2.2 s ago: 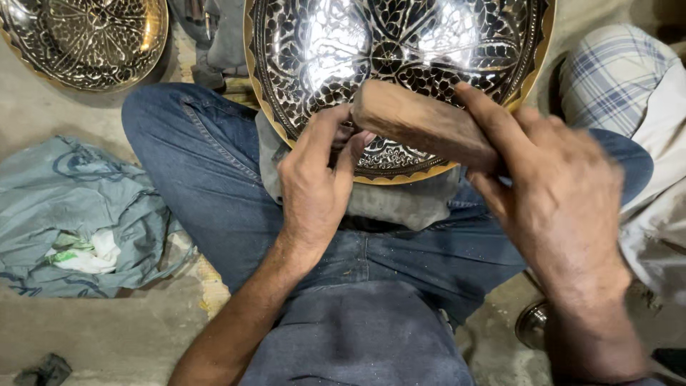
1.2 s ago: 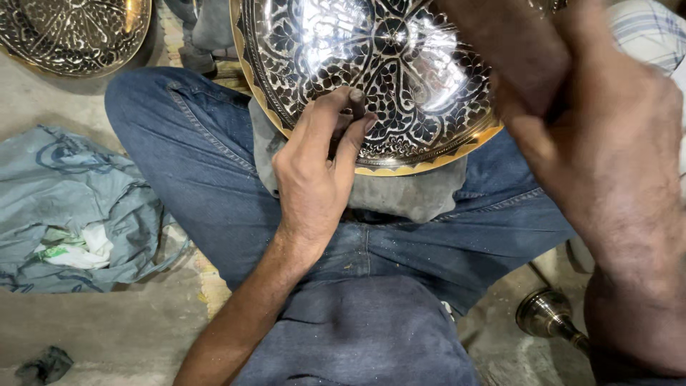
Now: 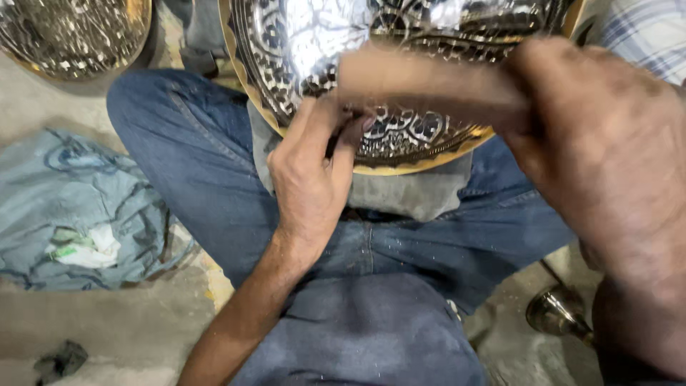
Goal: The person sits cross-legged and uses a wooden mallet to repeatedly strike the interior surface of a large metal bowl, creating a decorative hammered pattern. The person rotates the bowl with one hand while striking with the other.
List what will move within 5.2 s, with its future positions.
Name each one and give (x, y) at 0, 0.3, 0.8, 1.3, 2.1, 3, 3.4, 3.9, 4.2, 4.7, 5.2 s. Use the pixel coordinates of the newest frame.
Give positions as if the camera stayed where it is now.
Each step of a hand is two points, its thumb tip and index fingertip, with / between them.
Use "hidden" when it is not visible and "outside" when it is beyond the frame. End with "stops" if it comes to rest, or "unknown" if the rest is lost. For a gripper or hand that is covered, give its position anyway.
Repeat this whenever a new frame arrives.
wooden block mallet: (437, 87) (437, 79) (439, 105) (439, 82) (441, 72) (436, 96) (441, 97) (425, 115) (439, 50) (422, 79) (461, 26)
left hand: (358, 120)/(348, 85) (361, 124)/(350, 83) (364, 119)/(351, 85) (365, 126)/(344, 109) (361, 124)/(343, 93) (364, 119)/(350, 94) (364, 121)/(348, 91) (360, 126)/(339, 113) (359, 123)/(335, 113) (356, 126)/(338, 113) (359, 123)/(338, 98)
right hand: (495, 107)/(527, 80) (501, 122)/(537, 97) (502, 127)/(535, 96) (505, 119)/(519, 58) (508, 110)/(536, 85) (505, 113)/(534, 89) (508, 121)/(530, 85) (506, 129)/(530, 92) (503, 109)/(531, 65) (488, 93)/(519, 65) (494, 80)/(519, 27)

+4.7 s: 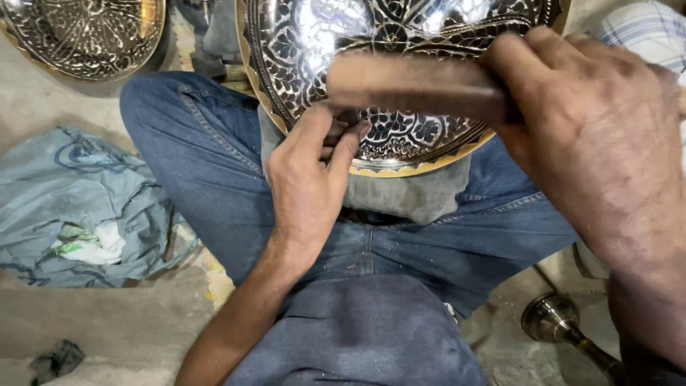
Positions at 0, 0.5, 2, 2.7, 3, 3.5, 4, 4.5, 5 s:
wooden block mallet: (423, 87) (462, 37) (440, 61) (436, 93) (436, 88) (412, 104) (400, 52) (394, 66) (396, 88)
small metal chisel: (349, 112) (350, 110) (350, 108) (353, 116) (350, 116) (344, 117) (338, 119) (336, 120) hidden
left hand: (359, 131)/(341, 117) (362, 128)/(342, 103) (359, 126)/(342, 98) (363, 129)/(348, 100) (361, 129)/(343, 103) (353, 137)/(330, 124) (359, 132)/(331, 126) (350, 129)/(328, 109) (351, 131)/(330, 105)
right hand: (487, 102)/(518, 75) (493, 89)/(517, 39) (488, 112)/(511, 71) (503, 115)/(524, 83) (507, 104)/(519, 65) (483, 100)/(489, 58) (473, 89)/(478, 47) (472, 83)/(486, 50) (463, 96)/(490, 62)

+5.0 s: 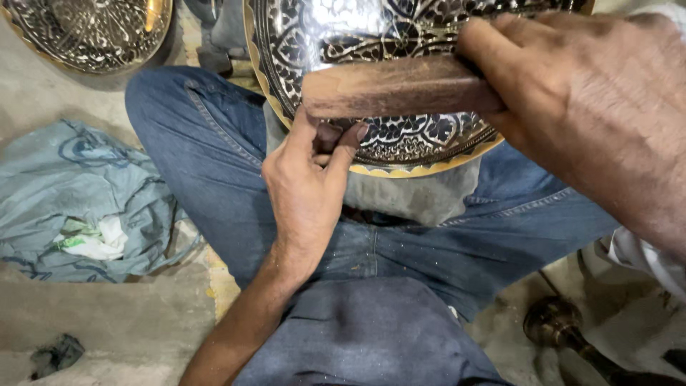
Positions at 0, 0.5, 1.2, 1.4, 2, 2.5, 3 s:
wooden block mallet: (403, 87) (409, 87) (412, 77) (408, 78) (419, 83) (417, 61) (396, 50)
left hand: (356, 129)/(336, 103) (357, 128)/(336, 123) (356, 127)/(338, 119) stops
right hand: (471, 97)/(500, 63) (473, 70)/(490, 47) (483, 83)/(489, 46) (482, 91)/(494, 51) (488, 93)/(492, 47) (485, 78)/(488, 29) (474, 81)/(475, 38)

